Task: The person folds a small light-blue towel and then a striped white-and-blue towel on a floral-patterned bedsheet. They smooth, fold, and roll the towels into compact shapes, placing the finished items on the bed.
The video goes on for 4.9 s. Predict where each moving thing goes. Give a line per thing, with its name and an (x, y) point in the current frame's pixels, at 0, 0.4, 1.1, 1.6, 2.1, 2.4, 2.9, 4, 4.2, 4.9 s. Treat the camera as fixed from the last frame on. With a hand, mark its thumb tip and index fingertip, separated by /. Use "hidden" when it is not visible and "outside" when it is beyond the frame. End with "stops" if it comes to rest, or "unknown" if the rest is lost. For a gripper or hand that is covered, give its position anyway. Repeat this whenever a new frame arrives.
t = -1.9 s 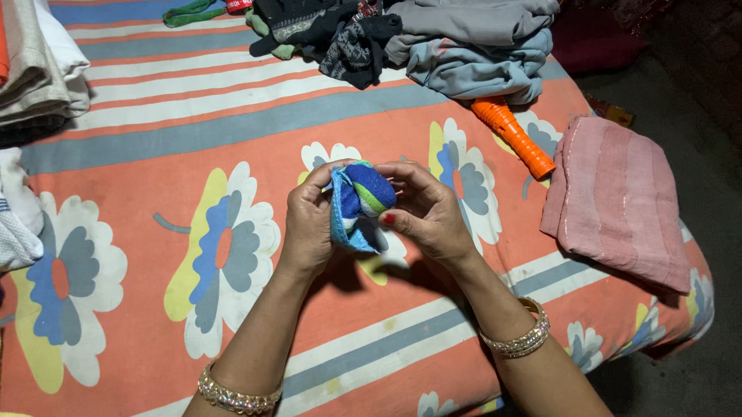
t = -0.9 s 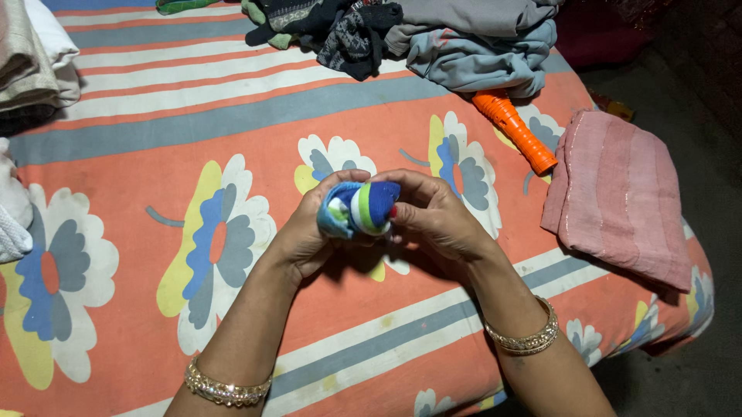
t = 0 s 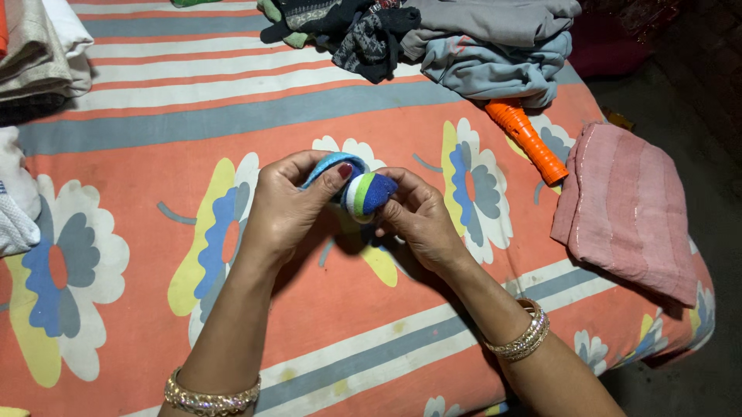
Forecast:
small blue, green and white striped towel: (357, 189) (369, 180) (349, 159) (353, 169) (350, 175) (352, 175) (356, 182) (352, 233) (374, 206) (361, 265)
left hand: (349, 172)/(349, 159) (359, 165)/(321, 111) (329, 198)/(326, 164) (329, 197)/(324, 152) (335, 197)/(322, 179) (347, 201)/(332, 176) (307, 194)/(314, 176) (357, 204)/(345, 145) (319, 198)/(334, 174) (358, 218)/(385, 208)
right hand: (379, 202)/(372, 179) (386, 189)/(374, 171) (367, 185)/(381, 134) (381, 193)/(388, 144) (375, 191)/(382, 175) (366, 196)/(380, 178) (417, 183)/(410, 175) (365, 190)/(361, 182) (410, 163)/(408, 155) (388, 186)/(379, 184)

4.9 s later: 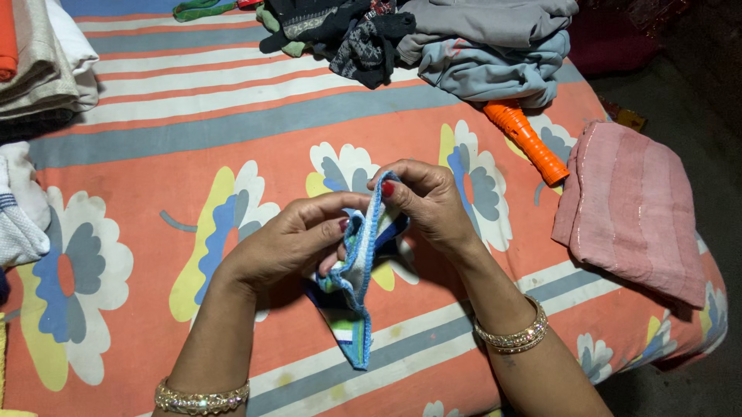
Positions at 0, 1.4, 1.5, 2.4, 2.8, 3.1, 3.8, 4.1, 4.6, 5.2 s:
small blue, green and white striped towel: (357, 266) (320, 175) (321, 177) (277, 218) (273, 220) (321, 186) (342, 56) (353, 226) (353, 239) (352, 217)
left hand: (352, 220)/(379, 210) (200, 153)/(187, 135) (213, 157)/(197, 132) (361, 211)/(362, 149) (353, 211)/(351, 149) (248, 213)/(256, 171) (170, 89)/(198, 79) (255, 324)/(274, 302) (282, 346)/(288, 329) (277, 234)/(273, 243)
right hand: (383, 188)/(374, 186) (478, 122)/(470, 107) (464, 132)/(463, 111) (391, 186)/(390, 172) (400, 185)/(405, 178) (443, 149)/(447, 144) (506, 57)/(503, 53) (490, 268)/(484, 262) (488, 276)/(481, 274) (446, 208)/(452, 205)

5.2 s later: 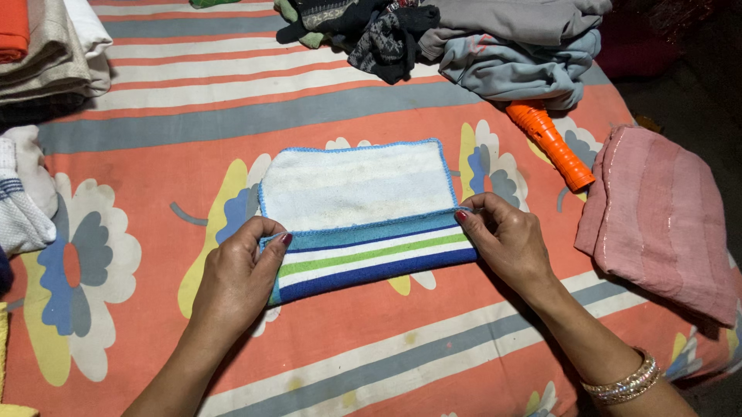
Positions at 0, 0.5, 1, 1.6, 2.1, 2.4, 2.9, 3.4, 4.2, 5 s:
small blue, green and white striped towel: (364, 222) (360, 221) (364, 226) (362, 233) (366, 241) (366, 244) (363, 246) (359, 235) (372, 237) (369, 236)
left hand: (287, 237)/(283, 245) (297, 247)/(284, 206) (283, 281)/(265, 238) (286, 195)/(280, 174) (267, 228)/(266, 223) (252, 244)/(266, 235) (277, 190)/(289, 173) (348, 248)/(328, 195) (338, 242)/(355, 221) (347, 237)/(362, 215)
right hand: (458, 215)/(464, 211) (468, 210)/(465, 187) (456, 262)/(470, 216) (415, 176)/(420, 160) (446, 199)/(438, 193) (453, 208)/(442, 202) (444, 164)/(436, 153) (351, 243)/(364, 187) (448, 227)/(454, 202) (458, 244)/(463, 211)

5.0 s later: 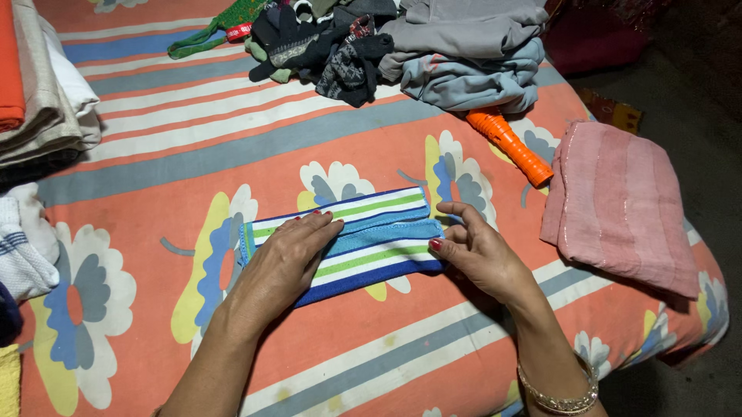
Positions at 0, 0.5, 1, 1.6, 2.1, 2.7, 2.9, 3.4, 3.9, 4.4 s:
small blue, green and white striped towel: (344, 243) (348, 250) (342, 248) (345, 263) (341, 250) (333, 251) (334, 250) (333, 258) (345, 259) (348, 257)
left hand: (325, 246)/(338, 224) (245, 295)/(231, 306) (245, 288)/(239, 308) (257, 305)/(238, 299) (313, 252)/(323, 222) (303, 269)/(307, 245) (308, 259)/(309, 245) (273, 249)/(272, 244) (249, 237)/(237, 255) (254, 247)/(243, 269)
right hand: (433, 243)/(437, 211) (440, 255)/(434, 217) (441, 248)/(447, 210) (443, 252)/(453, 218) (410, 223)/(408, 212) (419, 228)/(409, 212) (378, 248)/(367, 198) (388, 235)/(402, 192) (408, 203)/(417, 191) (409, 197)/(416, 194)

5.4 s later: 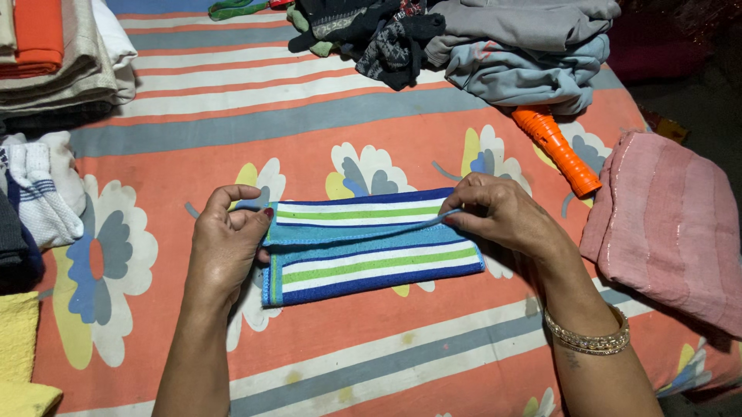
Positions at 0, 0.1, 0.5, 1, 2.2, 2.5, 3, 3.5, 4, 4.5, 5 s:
small blue, green and white striped towel: (370, 246) (370, 245) (371, 244) (370, 245) (369, 249) (371, 247) (374, 243) (371, 241) (367, 231) (281, 213) (309, 233)
left hand: (271, 211)/(261, 196) (270, 215)/(262, 198) (276, 236)/(283, 226) (274, 244)/(285, 218) (311, 242)/(282, 199) (293, 226)/(264, 210) (296, 229)/(279, 229) (294, 242)/(295, 231) (304, 221)/(306, 203) (287, 211)/(288, 196) (291, 236)/(306, 203)
right hand: (450, 221)/(446, 209) (453, 207)/(451, 197) (462, 210)/(457, 202) (477, 210)/(461, 204) (427, 211)/(445, 175) (432, 214)/(453, 183) (448, 217)/(461, 195) (447, 220)/(448, 221) (431, 196)/(430, 188) (282, 209)/(300, 200) (341, 202)/(336, 158)

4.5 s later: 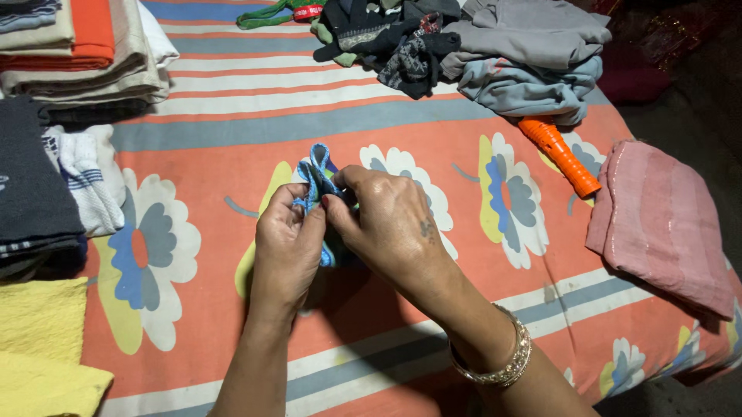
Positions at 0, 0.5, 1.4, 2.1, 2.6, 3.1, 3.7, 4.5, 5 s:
small blue, green and white striped towel: (322, 203) (350, 221) (382, 227) (377, 239) (375, 235) (369, 240) (378, 230) (384, 249) (381, 231)
left hand: (325, 202)/(325, 189) (335, 222)/(347, 194) (374, 247)/(339, 210) (367, 294)/(346, 251) (401, 260)/(386, 202) (335, 243)/(299, 218) (352, 230)/(348, 220) (355, 269)/(376, 256) (351, 227)/(340, 237)
right hand: (329, 197)/(343, 190) (383, 192)/(378, 152) (421, 199)/(430, 191) (408, 218)/(422, 187) (382, 248)/(392, 197) (394, 226)/(410, 193) (399, 222)/(388, 218) (417, 255)/(404, 238) (419, 226)/(431, 218)

